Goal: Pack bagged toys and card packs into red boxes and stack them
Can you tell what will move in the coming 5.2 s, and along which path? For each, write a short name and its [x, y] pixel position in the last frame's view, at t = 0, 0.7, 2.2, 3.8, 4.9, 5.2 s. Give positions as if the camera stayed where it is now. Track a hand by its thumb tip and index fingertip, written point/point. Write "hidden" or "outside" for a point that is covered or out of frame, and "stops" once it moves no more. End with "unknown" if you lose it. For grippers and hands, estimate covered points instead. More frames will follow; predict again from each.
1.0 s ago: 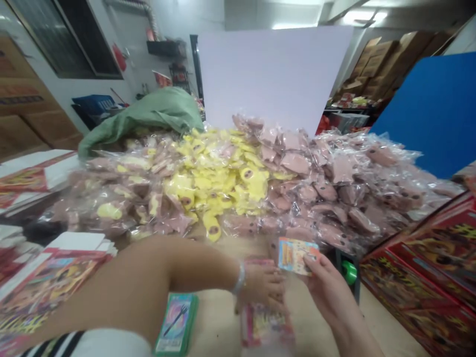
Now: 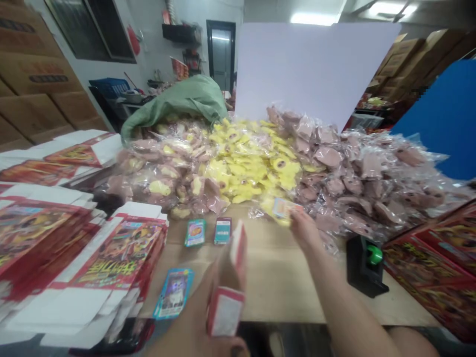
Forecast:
red printed toy box: [229, 283] [289, 279] [289, 269] outside outside outside
small bunch of cards: [283, 209] [390, 273] [374, 302] hidden hidden hidden
bagged yellow toy: [274, 210] [387, 290] [361, 299] hidden hidden hidden
left hand: [242, 333]/[234, 271] [299, 309]/[300, 253] [338, 267]/[320, 248] outside outside/[306, 315] outside/[310, 320]
right hand: [284, 204]/[280, 204] [409, 272]/[400, 270] [397, 304]/[379, 292] outside outside unknown

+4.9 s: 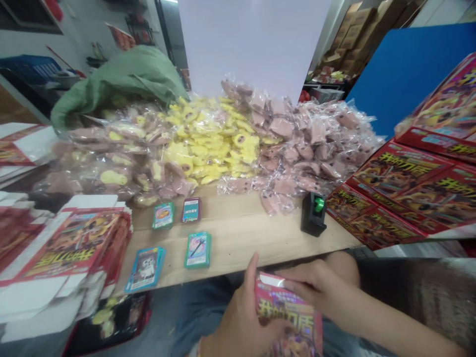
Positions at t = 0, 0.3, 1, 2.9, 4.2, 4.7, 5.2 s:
red printed toy box: [289, 315] [291, 316] [279, 222] outside outside stops
red printed toy box: [67, 241] [67, 241] [67, 241] hidden [335, 220] [327, 272] [313, 289]
left hand: [281, 324]/[252, 255] [283, 325]/[254, 257] [278, 226]/[290, 218] unknown

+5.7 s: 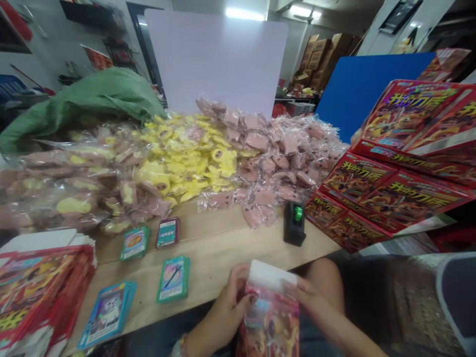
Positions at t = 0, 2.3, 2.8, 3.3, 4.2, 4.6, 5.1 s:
red printed toy box: [269, 317] [267, 242] [229, 266] [225, 261] [257, 250] [201, 230] [210, 214]
small bunch of cards: hidden hidden hidden hidden [280, 213] [221, 157] [259, 178]
bagged yellow toy: hidden hidden hidden hidden hidden [224, 153] [240, 191]
left hand: [254, 295]/[255, 275] [262, 258]/[270, 243] [117, 323]/[131, 285] unknown
right hand: [286, 283]/[270, 273] [268, 250]/[270, 257] [218, 259]/[223, 244] [171, 286]/[168, 294] [279, 212]/[277, 213] [220, 159]/[221, 156] [263, 183]/[261, 185]

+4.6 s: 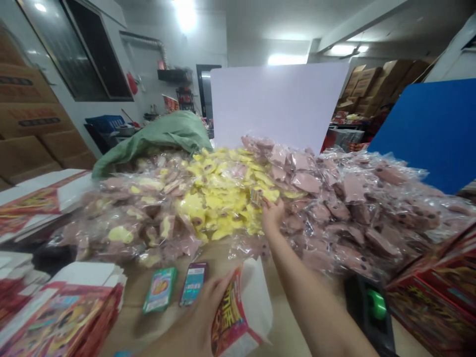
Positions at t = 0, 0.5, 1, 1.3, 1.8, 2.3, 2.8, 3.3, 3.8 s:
red printed toy box: [238, 312] [250, 287] [272, 329] [270, 343] outside outside outside outside outside
small bunch of cards: [264, 199] [336, 263] [374, 356] outside hidden hidden hidden hidden hidden
bagged yellow toy: [268, 194] [301, 273] outside outside hidden hidden hidden hidden hidden
left hand: outside/[234, 267] [259, 327]/[252, 259] outside/[287, 297] outside/[285, 313] outside outside outside outside outside
right hand: [263, 202]/[263, 198] [347, 279]/[337, 274] outside outside outside outside outside unknown

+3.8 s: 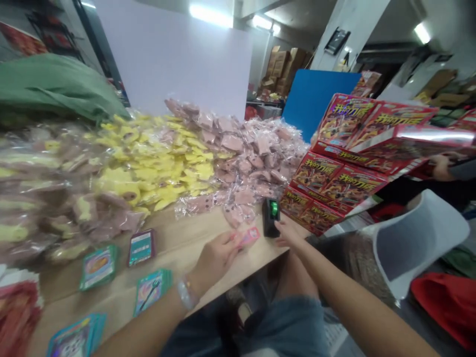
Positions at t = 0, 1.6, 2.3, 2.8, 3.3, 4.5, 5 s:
red printed toy box: [242, 241] hidden [298, 192] [405, 124] [400, 128] [386, 138] [386, 138]
red printed toy box: [15, 307] outside [238, 223] [342, 174] [339, 175] hidden [260, 303]
left hand: [235, 249]/[245, 235] [5, 329]/outside unknown

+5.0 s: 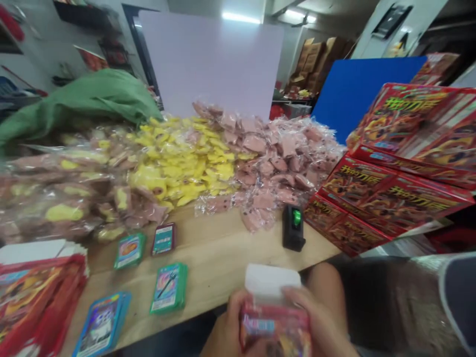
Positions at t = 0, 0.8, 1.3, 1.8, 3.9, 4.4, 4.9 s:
red printed toy box: [274, 322] [274, 356] [250, 252] [243, 245] [229, 252] stops
small bunch of cards: hidden hidden hidden hidden hidden [172, 270] [129, 184]
left hand: [263, 333]/[254, 302] [258, 352]/[238, 289] [240, 256]/[250, 237] [241, 246]/[242, 238] unknown
right hand: [287, 288]/[266, 279] [262, 347]/[241, 321] [296, 228]/[298, 231] [276, 247]/[276, 257] [162, 308]/[160, 302] [176, 264]/[178, 263] [127, 199]/[129, 196]

